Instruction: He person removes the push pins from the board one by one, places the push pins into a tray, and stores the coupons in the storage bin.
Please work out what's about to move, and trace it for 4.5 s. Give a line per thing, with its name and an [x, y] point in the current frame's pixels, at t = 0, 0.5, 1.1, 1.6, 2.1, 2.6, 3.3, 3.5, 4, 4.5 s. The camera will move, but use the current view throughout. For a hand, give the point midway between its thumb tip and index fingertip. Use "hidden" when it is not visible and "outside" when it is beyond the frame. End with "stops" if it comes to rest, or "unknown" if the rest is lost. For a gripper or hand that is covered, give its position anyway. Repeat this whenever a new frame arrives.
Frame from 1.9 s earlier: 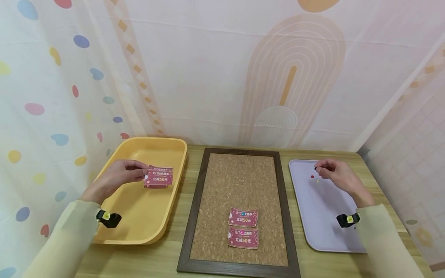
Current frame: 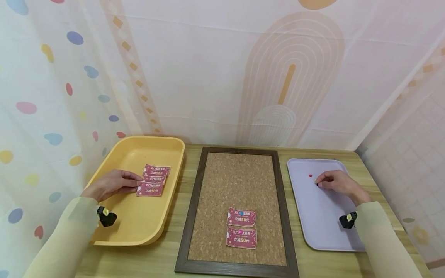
left hand: [133, 183] [128, 172] [141, 161] [163, 165] [184, 176] [202, 190] [216, 200] [218, 203] [220, 203] [221, 208]
right hand: [307, 184] [306, 180] [298, 174] [288, 175] [272, 182] [257, 191] [241, 200] [238, 203] [234, 205] [231, 210]

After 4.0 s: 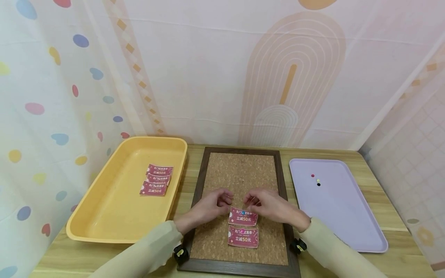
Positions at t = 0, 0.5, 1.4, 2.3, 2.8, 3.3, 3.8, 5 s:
blue push pin: [243, 212] [243, 212] [245, 213] [242, 212] [243, 212] [244, 212] [243, 212] [249, 204]

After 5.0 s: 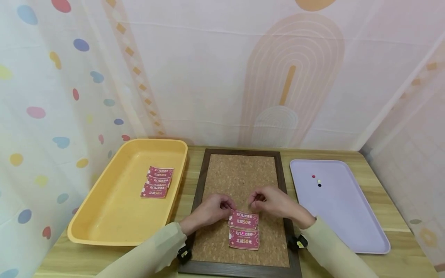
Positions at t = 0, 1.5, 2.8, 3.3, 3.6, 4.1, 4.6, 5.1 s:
pink coupon: [243, 220] [225, 200] [186, 183] [174, 180] [166, 183] [156, 186] [148, 188] [147, 193]
blue push pin: [250, 205] [272, 185] [301, 174] [310, 174] [314, 174] [320, 175] [323, 180] [322, 188]
left hand: [224, 210] [204, 190] [165, 175] [153, 173] [146, 174] [138, 177] [131, 180] [132, 185]
right hand: [241, 204] [262, 185] [290, 175] [299, 174] [304, 174] [309, 175] [311, 178] [312, 188]

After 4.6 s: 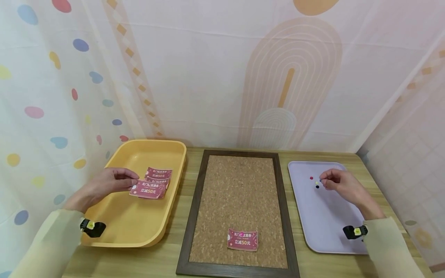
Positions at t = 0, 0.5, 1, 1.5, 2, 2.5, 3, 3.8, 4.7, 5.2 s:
pink coupon: [147, 189] [146, 194] [148, 197] stops
blue push pin: [321, 181] [320, 190] [321, 193] stops
left hand: [129, 181] [130, 186] [130, 191] [129, 195] [129, 177] [145, 167] [164, 176] [192, 194] [211, 215] [214, 219]
right hand: [309, 180] [310, 190] [310, 193] [309, 193] [308, 188] [301, 181] [292, 181] [270, 192] [249, 207] [240, 218]

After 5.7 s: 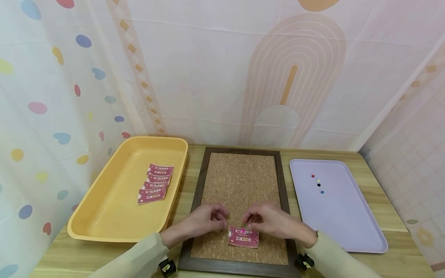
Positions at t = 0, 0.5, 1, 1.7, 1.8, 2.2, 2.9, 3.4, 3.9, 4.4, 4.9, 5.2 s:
pink coupon: [243, 236] [243, 236] [242, 238] [243, 239] [243, 238] [243, 238] [243, 238] [242, 238] [243, 237] [241, 230] [233, 217] [227, 210]
pink push pin: [242, 231] [242, 231] [241, 231] [242, 231] [242, 231] [242, 231] [243, 231] [242, 231] [243, 228] [246, 220] [258, 205] [267, 199]
left hand: [218, 220] [222, 225] [222, 227] [221, 229] [221, 229] [222, 229] [221, 229] [221, 229] [221, 228] [219, 222] [211, 209] [204, 201]
right hand: [234, 224] [232, 227] [232, 230] [233, 231] [234, 231] [234, 231] [234, 231] [234, 231] [234, 228] [235, 219] [248, 203] [256, 198]

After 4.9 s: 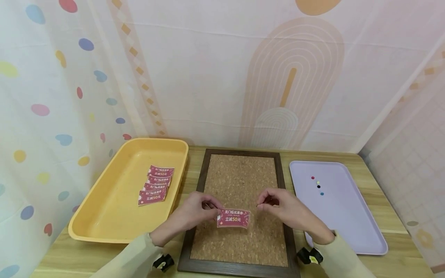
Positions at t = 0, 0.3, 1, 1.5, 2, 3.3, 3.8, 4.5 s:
pink coupon: [233, 219] [227, 211] [206, 196] [188, 187] [172, 186] [150, 192] [148, 197] [149, 201]
pink push pin: [258, 206] [266, 200] [284, 191] [293, 187] [301, 185] [317, 187] [319, 195] [320, 201]
left hand: [211, 211] [204, 202] [183, 188] [164, 181] [148, 180] [131, 186] [131, 190] [130, 195]
right hand: [247, 205] [256, 199] [273, 189] [282, 186] [291, 184] [306, 186] [307, 193] [305, 200]

